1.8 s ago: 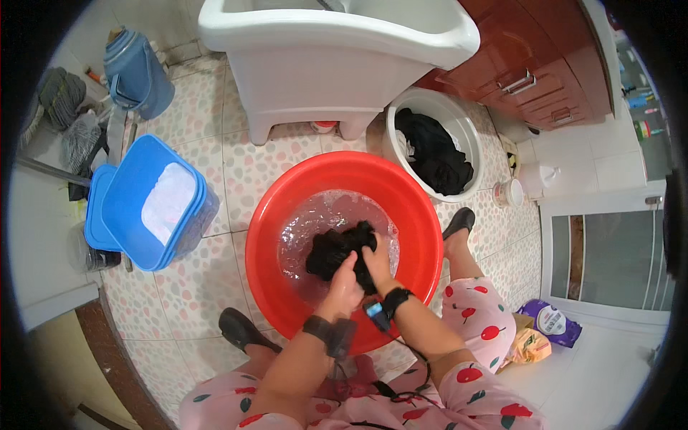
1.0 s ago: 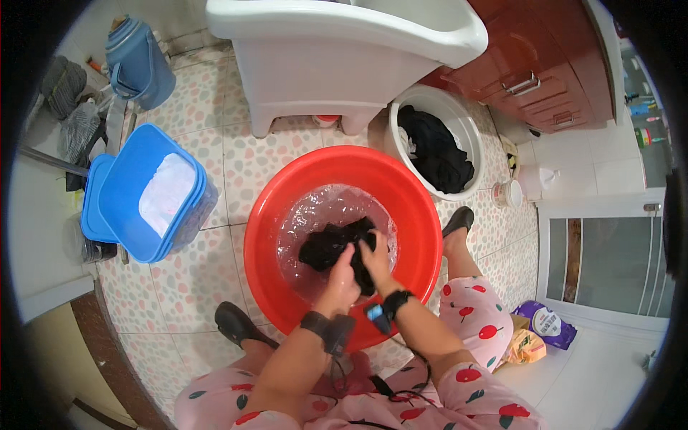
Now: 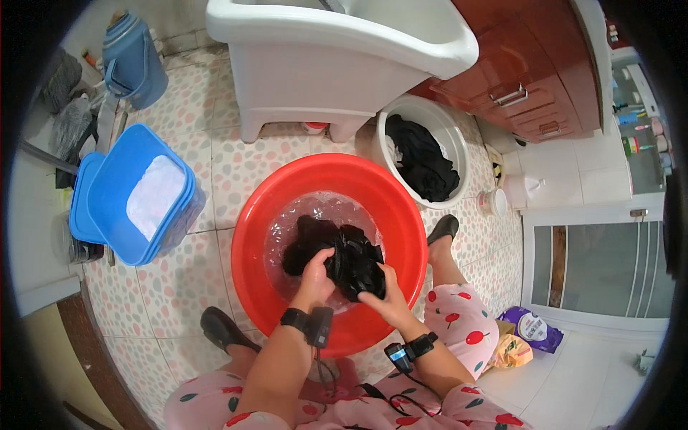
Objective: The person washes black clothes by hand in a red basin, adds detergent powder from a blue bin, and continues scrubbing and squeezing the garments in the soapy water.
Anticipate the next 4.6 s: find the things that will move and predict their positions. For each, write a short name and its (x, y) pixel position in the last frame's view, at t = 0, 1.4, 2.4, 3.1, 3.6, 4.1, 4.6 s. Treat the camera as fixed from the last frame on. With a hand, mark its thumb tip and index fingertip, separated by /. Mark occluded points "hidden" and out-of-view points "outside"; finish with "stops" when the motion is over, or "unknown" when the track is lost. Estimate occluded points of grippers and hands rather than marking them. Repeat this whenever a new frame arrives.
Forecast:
black garment: (340, 256) (342, 245) (322, 265) (332, 247) (312, 254) (317, 251) (323, 260)
left hand: (331, 249)/(346, 246) (338, 244)/(358, 246) (320, 251)/(335, 254) (326, 256)/(338, 254) (311, 253)/(326, 259) (300, 248)/(304, 240) (312, 271)/(301, 237)
right hand: (363, 295)/(374, 265) (353, 259)/(358, 247) (332, 273)/(338, 257) (330, 265)/(350, 245) (321, 271)/(327, 259) (364, 298)/(359, 281) (342, 284)/(331, 259)

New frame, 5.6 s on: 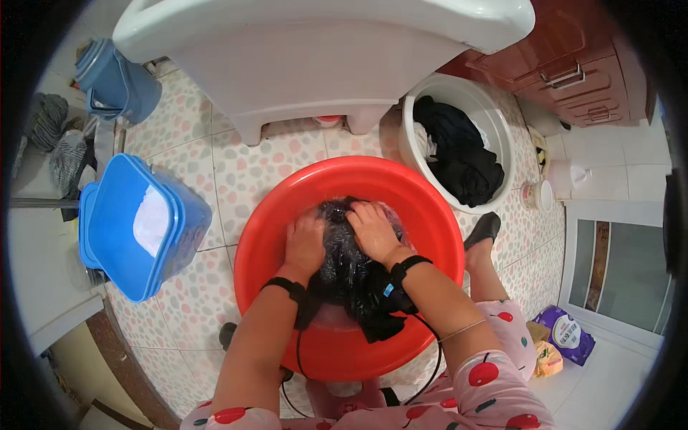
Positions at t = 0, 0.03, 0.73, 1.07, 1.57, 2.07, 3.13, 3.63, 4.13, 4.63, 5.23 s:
black garment: (346, 267) (344, 266) (354, 286) (349, 275) (347, 278) (351, 270) (356, 274) (344, 235) (344, 236) (353, 248) (339, 249)
left hand: (324, 255)/(325, 224) (321, 247)/(322, 221) (324, 297)/(313, 287) (332, 263)/(323, 253) (335, 258)/(334, 233) (300, 262)/(294, 253) (302, 275)/(304, 268) (332, 265)/(324, 238) (329, 243)/(323, 233) (323, 279)/(321, 273) (339, 309)/(324, 292)
right hand: (353, 236)/(346, 217) (351, 225)/(342, 211) (382, 290)/(391, 288) (373, 271)/(361, 243) (355, 262)/(356, 235) (390, 261)/(399, 241) (406, 280)/(400, 249) (352, 275)/(358, 240) (361, 236)/(363, 231) (389, 284)/(389, 278) (362, 308)/(364, 288)

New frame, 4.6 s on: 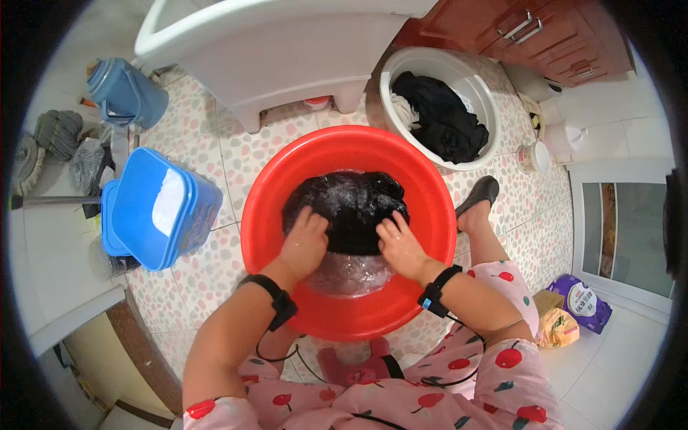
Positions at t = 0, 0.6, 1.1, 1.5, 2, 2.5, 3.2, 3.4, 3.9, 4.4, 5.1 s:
black garment: (347, 212) (342, 221) (345, 222) (377, 216) (337, 222) (320, 235) (326, 229) (325, 225) (331, 231) (336, 233) (344, 218)
left hand: (322, 242)/(320, 237) (344, 278)/(330, 263) (381, 271)/(372, 252) (340, 214)/(388, 217) (341, 228)/(347, 226) (329, 258)/(341, 266) (354, 239)/(364, 238) (349, 243)/(358, 244) (341, 262)/(355, 266) (327, 227)/(348, 228) (370, 223)/(363, 237)
right hand: (383, 244)/(384, 239) (367, 277)/(368, 258) (376, 242)/(387, 246) (436, 224)/(425, 208) (401, 225)/(400, 222) (375, 265)/(361, 232) (351, 251)/(356, 251) (355, 244)/(365, 244) (366, 272)/(364, 245) (358, 282)/(349, 270) (392, 235)/(392, 227)

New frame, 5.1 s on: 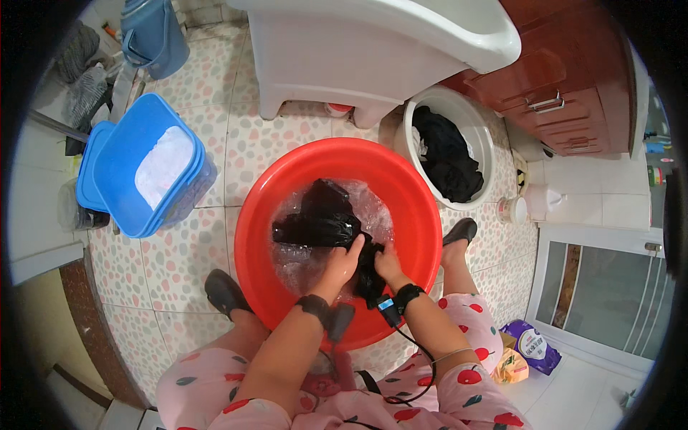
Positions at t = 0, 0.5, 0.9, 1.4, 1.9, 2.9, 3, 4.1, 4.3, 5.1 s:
black garment: (331, 228) (324, 227) (329, 253) (333, 248) (312, 234) (341, 253) (334, 248) (332, 269) (333, 263) (314, 231)
left hand: (360, 238)/(346, 250) (320, 245)/(331, 255) (325, 229)/(342, 236) (324, 232)/(328, 237) (296, 230)/(301, 243) (318, 223)/(324, 228) (304, 214)/(309, 214) (329, 238)/(333, 239) (332, 241)/(339, 244) (324, 243)/(327, 248)
right hand: (373, 254)/(373, 247) (342, 259)/(342, 229) (332, 286)/(330, 273) (346, 231)/(355, 237) (336, 246)/(322, 221) (358, 220)/(363, 221) (352, 221)/(368, 205) (324, 256)/(329, 257) (340, 232)/(346, 241) (336, 264)/(337, 235)

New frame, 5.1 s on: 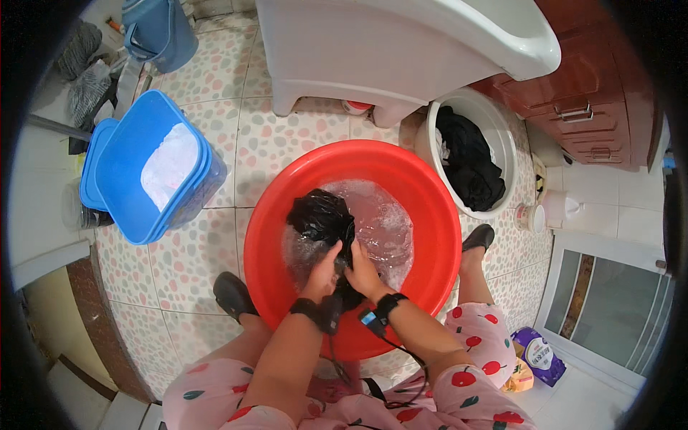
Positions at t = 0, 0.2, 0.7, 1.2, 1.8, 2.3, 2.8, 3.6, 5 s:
black garment: (329, 232) (328, 242) (344, 238) (332, 240) (344, 270) (359, 254) (335, 227) (338, 225) (329, 237)
left hand: (338, 246)/(342, 251) (337, 234)/(347, 238) (354, 243)/(356, 244) (308, 244)/(321, 250) (339, 241)/(349, 250) (321, 220)/(338, 227) (325, 248)/(332, 254) (341, 240)/(347, 245) (320, 251)/(326, 261)
right hand: (350, 267)/(353, 238) (343, 290)/(343, 275) (361, 246)/(367, 253) (342, 263)/(333, 233) (341, 273)/(341, 273) (387, 222)/(393, 221) (349, 259)/(372, 233) (343, 263)/(356, 255) (360, 241)/(391, 217)

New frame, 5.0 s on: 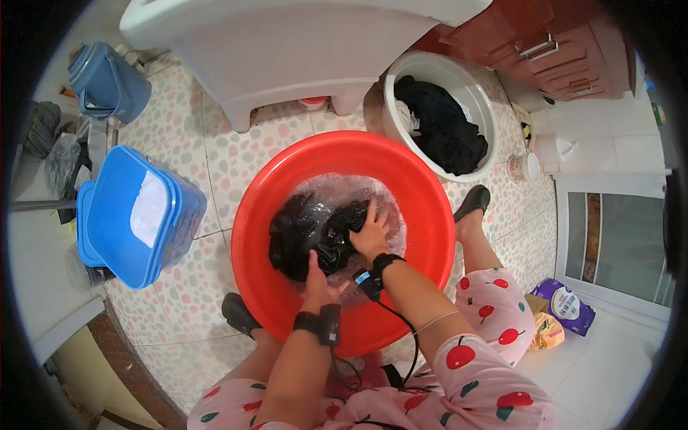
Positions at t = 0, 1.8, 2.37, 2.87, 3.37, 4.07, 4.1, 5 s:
black garment: (318, 236) (310, 237) (316, 231) (324, 224) (333, 230) (333, 241) (335, 240) (325, 256)
left hand: (312, 252)/(322, 260) (304, 260)/(322, 266) (328, 244)/(339, 245) (317, 247)/(332, 252) (323, 247)/(333, 253) (328, 239)/(340, 249) (328, 237)/(340, 249) (289, 238)/(314, 234)
right hand: (350, 233)/(375, 202) (366, 261)/(354, 233) (332, 276)/(337, 273) (361, 246)/(367, 230) (346, 287)/(333, 260) (355, 244)/(360, 245) (360, 242)/(363, 242) (338, 285)/(321, 261)

